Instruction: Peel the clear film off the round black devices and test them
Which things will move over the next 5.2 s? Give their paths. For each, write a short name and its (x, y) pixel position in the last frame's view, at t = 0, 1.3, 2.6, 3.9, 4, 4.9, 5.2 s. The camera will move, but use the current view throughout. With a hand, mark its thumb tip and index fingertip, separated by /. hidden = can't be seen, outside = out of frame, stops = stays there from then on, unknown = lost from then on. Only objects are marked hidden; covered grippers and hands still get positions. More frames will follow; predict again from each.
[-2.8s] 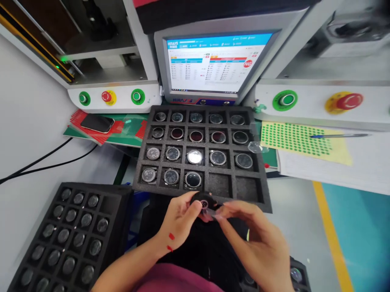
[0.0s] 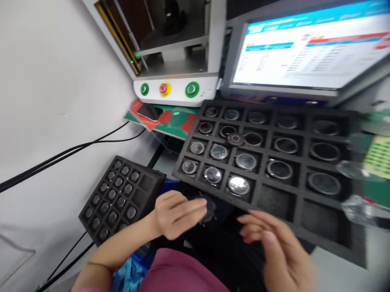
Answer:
round black smartwatch body: (206, 210) (247, 209) (259, 187) (285, 227) (287, 231) (286, 239) (287, 240)
left hand: (198, 213)/(203, 211) (245, 198)/(264, 213) (270, 185)/(269, 184) (292, 234)/(295, 216) (297, 241)/(308, 218) (305, 291)/(310, 224) outside/(311, 226)

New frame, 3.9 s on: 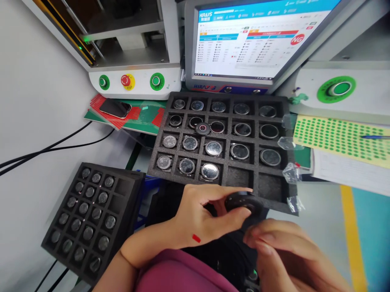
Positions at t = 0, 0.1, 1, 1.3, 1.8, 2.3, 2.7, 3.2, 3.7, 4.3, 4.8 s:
round black smartwatch body: (245, 206) (246, 210) (246, 218) (247, 219) (243, 220) (250, 229) (257, 229) (268, 231) (267, 224) (270, 224) (286, 246)
small red tape strip: hidden hidden hidden hidden hidden hidden (252, 230) hidden hidden (263, 225) hidden
left hand: (250, 212)/(251, 194) (254, 218)/(260, 194) (263, 261)/(262, 200) (266, 265)/(262, 201) (258, 254)/(256, 201) (257, 264)/(268, 216) (247, 244)/(256, 241) (246, 244)/(258, 229) (253, 234)/(261, 218) (262, 234)/(263, 222) (261, 248)/(280, 229)

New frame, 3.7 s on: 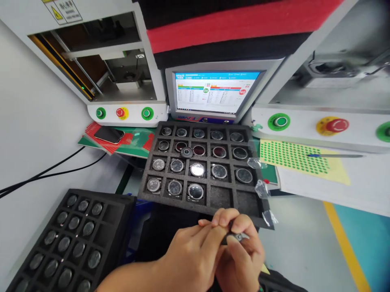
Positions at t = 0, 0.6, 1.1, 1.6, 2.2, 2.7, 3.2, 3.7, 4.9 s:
round black smartwatch body: (186, 152) (186, 152) (186, 152) (186, 152) (186, 152) (186, 152) (186, 152) (186, 152) (203, 168)
round black smartwatch body: (235, 237) (235, 236) (243, 252) (245, 243) (258, 249) (239, 240) (186, 178) (182, 177) hidden
small red tape strip: (179, 260) (179, 260) (179, 260) (179, 260) (179, 260) (179, 260) (179, 260) (183, 217) hidden
left hand: (226, 248)/(233, 233) (229, 245)/(233, 236) (228, 257)/(242, 240) (229, 252)/(240, 228) (225, 242)/(248, 225) (226, 241)/(245, 227) (186, 178)/(186, 180) (185, 174)/(185, 164) (208, 170)/(202, 166)
right hand: (229, 231)/(234, 235) (237, 240)/(236, 230) (243, 263)/(243, 248) (239, 246)/(233, 236) (250, 249)/(240, 241) (233, 239)/(234, 231) (234, 214)/(236, 205) (187, 217)/(184, 211) (230, 219)/(232, 227)

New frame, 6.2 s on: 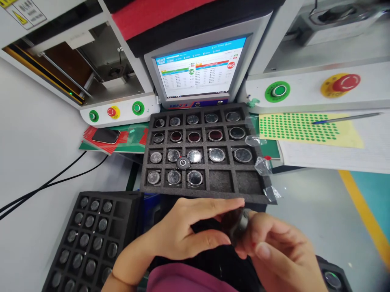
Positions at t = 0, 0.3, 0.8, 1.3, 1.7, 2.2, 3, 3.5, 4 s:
round black smartwatch body: (236, 225) (234, 234) (237, 233) (238, 234) (233, 226) (226, 216) (244, 234) (238, 236) (237, 224)
left hand: (234, 246)/(249, 201) (235, 263)/(254, 214) (236, 265)/(252, 208) (235, 260)/(252, 209) (233, 252)/(245, 201) (233, 227)/(245, 214) (239, 238)/(252, 227) (228, 236)/(243, 218) (230, 225)/(242, 212)
right hand: (251, 240)/(251, 247) (251, 245)/(253, 255) (248, 241)/(252, 256) (246, 241)/(251, 261) (243, 234)/(243, 229) (243, 212)/(225, 197) (247, 225)/(246, 232) (255, 242)/(245, 234) (251, 223)/(244, 219)

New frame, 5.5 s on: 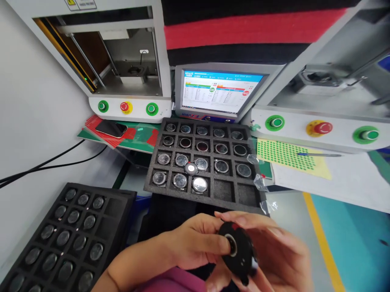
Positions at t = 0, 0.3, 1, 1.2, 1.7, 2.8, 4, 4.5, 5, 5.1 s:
round black smartwatch body: (238, 250) (229, 259) (240, 185) (242, 174) (253, 167) (220, 139) stops
round black smartwatch body: (191, 168) (191, 168) (191, 170) (192, 173) (189, 171) (200, 128) (191, 133) stops
round black smartwatch body: hidden hidden hidden hidden hidden hidden hidden hidden (370, 48) (363, 79)
small red tape strip: (235, 227) (228, 238) hidden hidden hidden hidden hidden hidden hidden hidden
left hand: (230, 247)/(238, 269) (219, 254)/(228, 285) (194, 177)/(187, 161) (194, 179)/(189, 163) (189, 176)/(190, 161) (204, 128)/(201, 123) unknown
right hand: (246, 268)/(273, 235) (225, 275)/(261, 256) unknown

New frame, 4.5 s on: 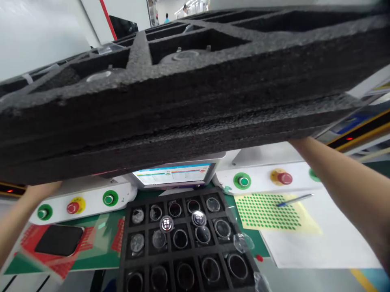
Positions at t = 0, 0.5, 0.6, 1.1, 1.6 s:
round black smartwatch body: hidden (97, 240) (100, 242) (100, 247) (100, 252)
round black smartwatch body: hidden (289, 128) (300, 155) (303, 261) (301, 266)

